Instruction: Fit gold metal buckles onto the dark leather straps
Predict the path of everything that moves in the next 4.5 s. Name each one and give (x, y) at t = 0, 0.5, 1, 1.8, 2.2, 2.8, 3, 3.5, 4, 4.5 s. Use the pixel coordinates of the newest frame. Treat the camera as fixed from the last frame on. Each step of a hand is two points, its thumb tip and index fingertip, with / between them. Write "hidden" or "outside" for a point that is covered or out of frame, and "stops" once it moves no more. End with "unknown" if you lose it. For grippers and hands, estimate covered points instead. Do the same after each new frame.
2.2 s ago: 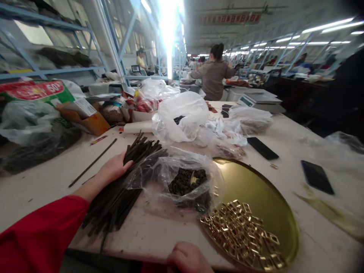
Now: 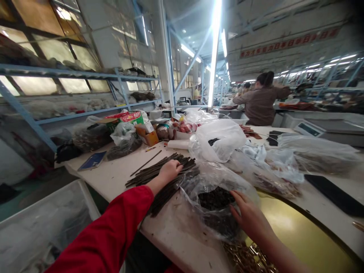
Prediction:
dark leather strap: hidden (185, 168) (196, 181) outside outside (212, 264) (217, 262) (216, 256) (207, 242) (213, 213)
left hand: (184, 169)/(182, 166) (172, 171)/(170, 169) (180, 186)/(186, 184) (222, 272)/outside outside outside/(223, 272) (216, 267)/outside (214, 262)/outside (205, 247)/(210, 258) (211, 220)/(214, 231)
right hand: (233, 205)/(229, 192) (228, 217)/(222, 206) (228, 226)/(227, 210) (233, 240)/(234, 249) (246, 245)/(243, 243) (265, 268)/(262, 264) (265, 269)/(260, 260) (236, 210)/(230, 206) (225, 199)/(225, 199) (223, 208)/(225, 211)

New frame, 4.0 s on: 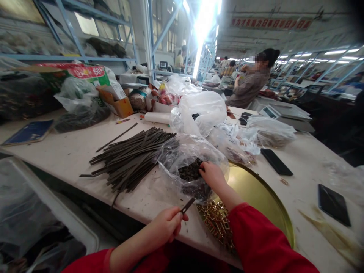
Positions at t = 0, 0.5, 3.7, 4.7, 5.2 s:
dark leather strap: (184, 209) (193, 185) hidden (192, 213) (189, 208)
gold metal buckle: hidden hidden hidden (216, 212) (204, 214)
left hand: (182, 214)/(186, 221) (191, 192)/(192, 200) unknown
right hand: (201, 170)/(201, 170) (202, 179)/(203, 181) unknown

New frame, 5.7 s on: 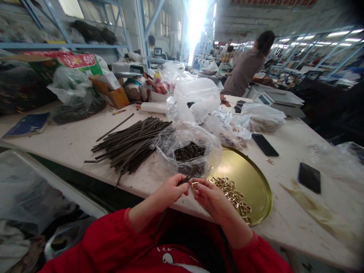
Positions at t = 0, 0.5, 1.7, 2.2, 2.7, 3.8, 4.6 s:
dark leather strap: (181, 183) (186, 190) (185, 186) (183, 185) (186, 187) (186, 191) (184, 191)
gold metal buckle: (195, 186) (194, 192) (191, 190) (192, 188) (194, 191) (192, 195) (197, 191)
left hand: (189, 186)/(190, 187) (192, 196)/(189, 199) (191, 192)/(191, 195) (189, 189)/(186, 193) (190, 193)/(188, 196) (189, 197)/(188, 200) (181, 194)/(179, 202)
right hand: (197, 185)/(195, 181) (197, 192)/(197, 187) (192, 193)/(191, 182) (193, 190)/(194, 183) (194, 192)/(193, 187) (193, 198)/(192, 191) (199, 195)/(199, 187)

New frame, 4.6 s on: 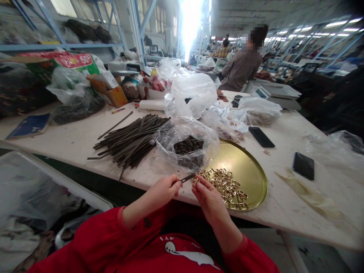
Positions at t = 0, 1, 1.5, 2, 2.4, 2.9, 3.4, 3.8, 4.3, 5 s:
dark leather strap: (183, 180) (181, 209) (186, 221) (178, 223) (180, 236) (190, 211) (191, 196) (188, 198) (192, 225) (180, 181)
gold metal buckle: (196, 180) (186, 213) (181, 225) (174, 228) (183, 236) (193, 212) (194, 196) (192, 198) (201, 229) (186, 180)
left hand: (180, 183)/(179, 191) (186, 214)/(184, 212) (181, 225)/(178, 227) (175, 229)/(172, 232) (180, 232)/(176, 233) (191, 213)/(189, 213) (193, 199)/(192, 201) (191, 201)/(190, 208) (189, 232)/(194, 222) (183, 181)/(185, 184)
right hand: (197, 183)/(198, 176) (188, 211)/(187, 207) (183, 225)/(187, 226) (178, 232)/(180, 223) (190, 259)/(186, 252) (195, 214)/(198, 214) (196, 195)/(198, 197) (197, 201)/(193, 199) (204, 230)/(201, 218) (193, 164)/(193, 165)

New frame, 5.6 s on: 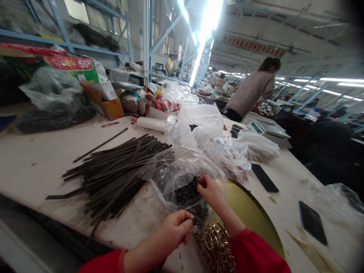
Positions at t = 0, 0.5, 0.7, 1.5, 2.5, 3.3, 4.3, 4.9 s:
dark leather strap: (191, 221) (197, 241) (205, 257) (205, 250) (207, 258) (204, 270) outside outside
gold metal buckle: hidden hidden hidden hidden hidden (214, 261) outside outside
small dark leather loop: (198, 182) (212, 231) (222, 242) (211, 249) (211, 257) (206, 265) outside outside
left hand: (196, 220)/(194, 223) (211, 231)/(206, 237) (221, 244)/(215, 250) (206, 253)/(206, 260) (207, 265)/(211, 253) (206, 262)/(201, 232) outside outside
right hand: (199, 186)/(199, 184) (215, 234)/(218, 231) (228, 249)/(229, 241) (216, 255)/(215, 246) (215, 268)/(213, 257) (212, 272)/(205, 253) outside outside

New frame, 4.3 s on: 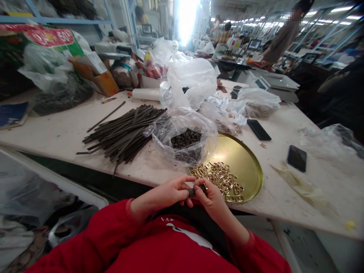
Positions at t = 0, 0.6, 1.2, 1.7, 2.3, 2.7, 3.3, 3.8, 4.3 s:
dark leather strap: (190, 193) (191, 198) (192, 199) (188, 199) (184, 188) (165, 171) (158, 182) (159, 166) (162, 166)
gold metal buckle: (204, 189) (203, 197) (202, 199) (197, 200) (190, 189) hidden hidden hidden hidden
small dark leather loop: (192, 192) (193, 198) (192, 199) (192, 199) (186, 189) hidden hidden hidden hidden
left hand: (190, 196)/(198, 182) (190, 197)/(190, 209) (194, 203)/(193, 212) (186, 203)/(187, 208) (181, 188)/(178, 196) (185, 165)/(187, 165) (136, 127)/(134, 127) (130, 122)/(127, 121) (148, 108)/(150, 107)
right hand: (195, 188)/(195, 190) (197, 195)/(196, 198) (197, 198)/(193, 197) (199, 198)/(193, 199) (193, 188)/(190, 189) (197, 161)/(194, 161) (177, 178)/(172, 176) (176, 172)/(173, 173) (182, 163)/(178, 161)

